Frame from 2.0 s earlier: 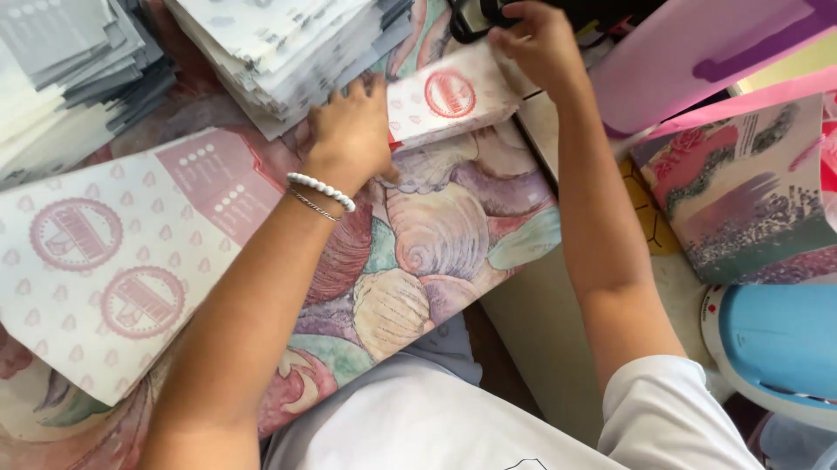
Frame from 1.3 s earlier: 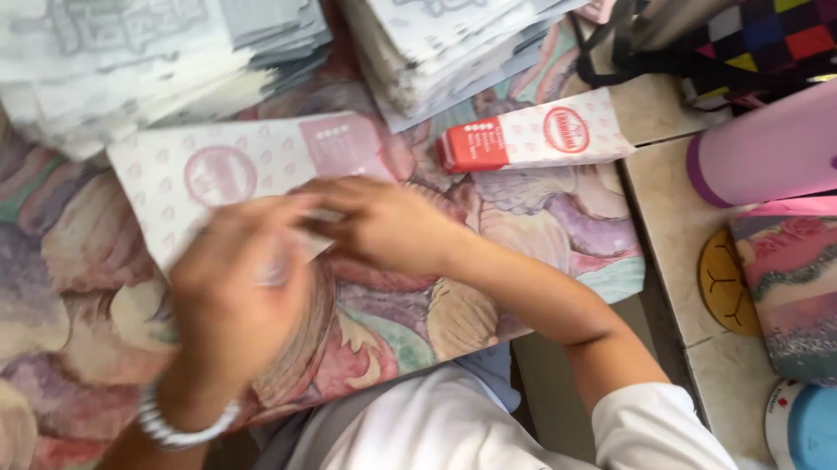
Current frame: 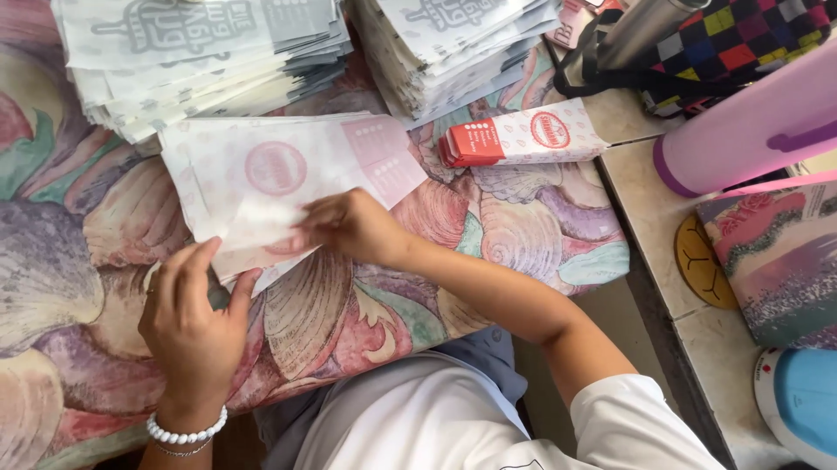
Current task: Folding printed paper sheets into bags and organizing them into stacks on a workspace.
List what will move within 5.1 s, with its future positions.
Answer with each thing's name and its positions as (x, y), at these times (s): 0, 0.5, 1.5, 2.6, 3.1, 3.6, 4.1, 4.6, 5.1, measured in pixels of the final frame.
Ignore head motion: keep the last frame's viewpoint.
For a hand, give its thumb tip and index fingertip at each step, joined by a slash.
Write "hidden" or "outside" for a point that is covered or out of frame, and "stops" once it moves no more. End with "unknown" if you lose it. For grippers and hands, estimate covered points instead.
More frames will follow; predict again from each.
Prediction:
red and white printed paper sheet: (294, 185) (288, 194) (483, 247) (500, 218) (500, 236) (493, 216) (496, 222) (502, 210) (503, 249)
left hand: (253, 266)/(212, 244) (259, 269)/(253, 269) (420, 236)/(420, 206) (454, 215)/(450, 204) (458, 220)/(449, 210) (462, 213)/(457, 198) (446, 223)/(441, 206) (450, 225)/(444, 235) (456, 255)/(454, 234)
right hand: (298, 243)/(290, 235) (295, 246)/(293, 231) (573, 248)/(608, 183) (580, 237)/(633, 204) (570, 238)/(611, 206) (569, 234)/(602, 207) (565, 242)/(591, 212) (579, 186)/(589, 173) (579, 187)/(576, 195)

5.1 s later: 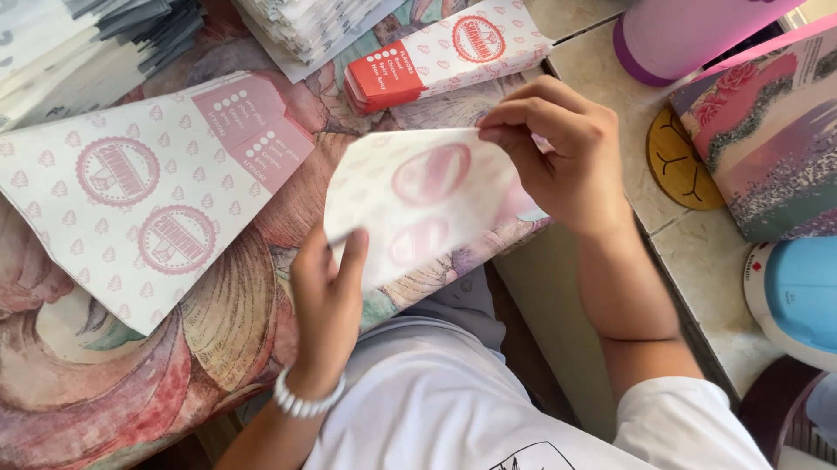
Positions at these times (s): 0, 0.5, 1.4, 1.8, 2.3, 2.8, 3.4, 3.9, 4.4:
red and white printed paper sheet: (438, 202) (429, 233) (427, 238) (429, 237) (432, 234) stops
left hand: (361, 232)/(363, 203) (346, 169)/(355, 174) (343, 185)/(349, 188) (330, 199)/(333, 202) (372, 208)/(381, 178) (375, 211)/(382, 173) (389, 204)/(404, 165) (387, 210)/(419, 167) (390, 207)/(421, 174)
right hand: (489, 117)/(486, 129) (411, 163)/(406, 161) (420, 180)/(406, 182) (422, 178)/(386, 180) (450, 165)/(433, 181) (508, 161)/(498, 166) (502, 155)/(489, 159) (498, 166)/(487, 171) (506, 171)/(463, 173)

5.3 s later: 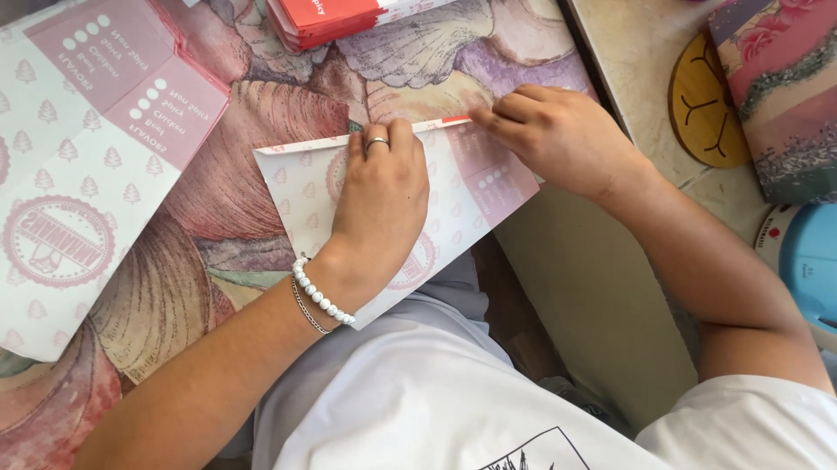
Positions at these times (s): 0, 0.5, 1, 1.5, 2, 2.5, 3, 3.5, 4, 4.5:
red and white printed paper sheet: (425, 202) (427, 205) (438, 206) (444, 199) (437, 211) (396, 207) stops
left hand: (405, 161)/(403, 145) (410, 168)/(435, 116) (420, 168)/(451, 124) (425, 172)/(456, 115) (426, 167)/(447, 119) (354, 198)/(320, 134) (355, 201)/(342, 133) (355, 201)/(350, 135) (356, 200)/(347, 137) (359, 194)/(375, 131)
right hand: (506, 123)/(480, 114) (507, 121)/(474, 120) (517, 121)/(494, 118) (526, 117)/(496, 111) (502, 149)/(463, 120) (504, 156)/(449, 122) (504, 156)/(437, 122) (506, 155)/(463, 109) (498, 160)/(450, 123) (496, 156)/(458, 117)

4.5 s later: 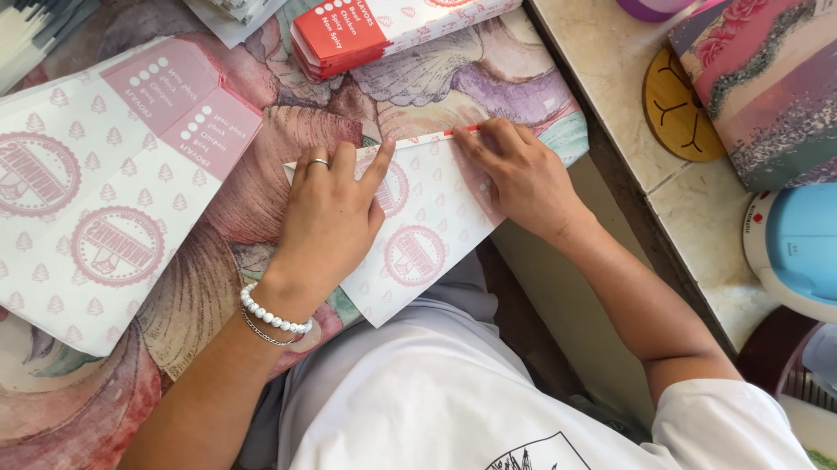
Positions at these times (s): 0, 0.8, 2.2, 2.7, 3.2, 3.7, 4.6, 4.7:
red and white printed paper sheet: (409, 213) (419, 215) (393, 120) (391, 159) (420, 169) (413, 169) (441, 198) (438, 197)
left hand: (372, 201)/(384, 144) (396, 193)/(395, 146) (332, 161)/(318, 141) (359, 273)/(360, 179) (307, 178)/(308, 165) (307, 188)/(307, 184) (351, 264)/(355, 256) (349, 265)/(353, 255)
right hand: (492, 163)/(456, 130) (534, 123)/(498, 93) (470, 155)/(500, 43) (454, 126)/(455, 73) (399, 126)/(390, 117) (398, 264)/(392, 260) (398, 260)/(387, 253) (391, 252)/(383, 247)

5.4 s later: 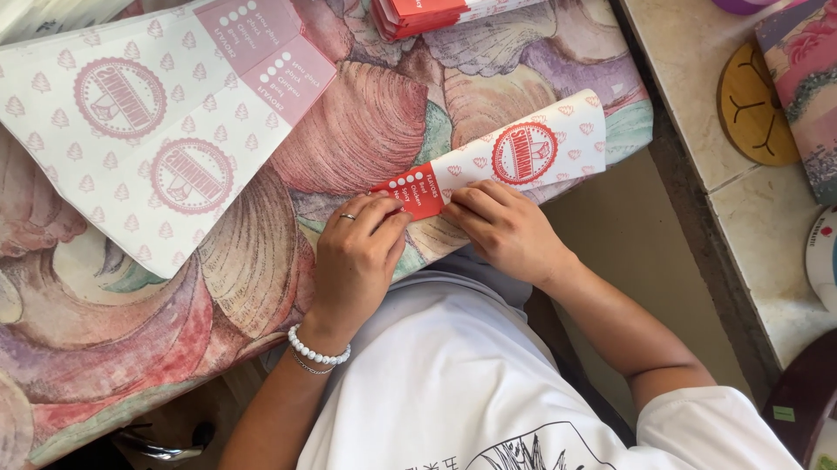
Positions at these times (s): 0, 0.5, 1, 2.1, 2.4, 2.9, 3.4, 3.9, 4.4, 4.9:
left hand: (401, 221)/(408, 216) (397, 223)/(408, 221) (398, 219)/(409, 213) (403, 228)/(407, 221) (403, 227)/(412, 214) (402, 229)/(409, 214) (401, 233)/(443, 206) (405, 229)/(438, 207) (415, 231)/(446, 209) (413, 227)/(444, 209)
right hand: (455, 211)/(447, 209) (474, 207)/(468, 203) (482, 205)/(477, 201) (540, 191)/(535, 187) (530, 191)/(528, 185) (457, 168)/(439, 162) (570, 107)/(559, 86) (559, 187)/(541, 181) (555, 185)/(548, 180) (559, 193)/(530, 186)

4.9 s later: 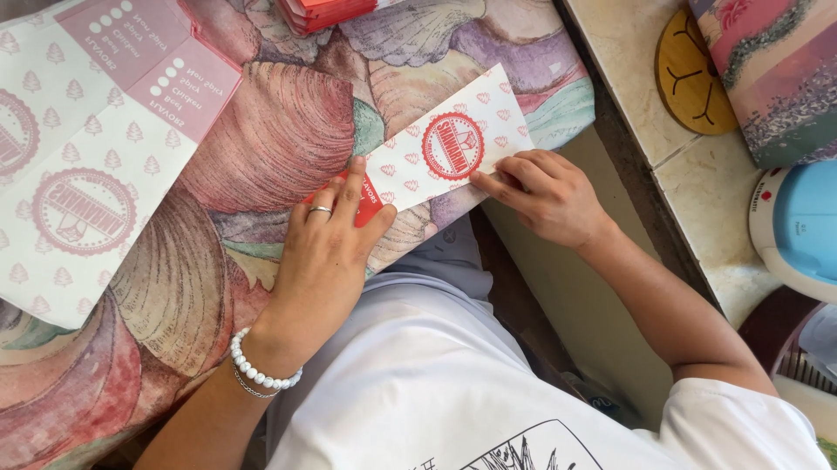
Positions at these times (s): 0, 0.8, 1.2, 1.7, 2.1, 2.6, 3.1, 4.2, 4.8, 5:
red and white printed paper sheet: (426, 158) (422, 158) (423, 157) (428, 156) (428, 155) (431, 160) (429, 167) outside outside outside
red and white printed paper sheet: (68, 154) (68, 154) (68, 154) (68, 154) (68, 154) (68, 154) (68, 154) (68, 154) (88, 152) (94, 157)
left hand: (355, 233)/(387, 210) (357, 228)/(384, 209) (354, 233)/(386, 210) (336, 238)/(362, 201) (340, 233)/(348, 195) (335, 243)/(342, 197) (353, 208)/(347, 171) (213, 129)/(153, 83) (79, 326)/outside (72, 287)/outside
right hand: (506, 181)/(476, 176) (485, 87)/(468, 100) (434, 214)/(420, 198) (503, 176)/(488, 179) (511, 168)/(485, 161) (445, 163)/(395, 143) (497, 105)/(522, 58) outside (149, 184)/(119, 196) (156, 195)/(96, 175)

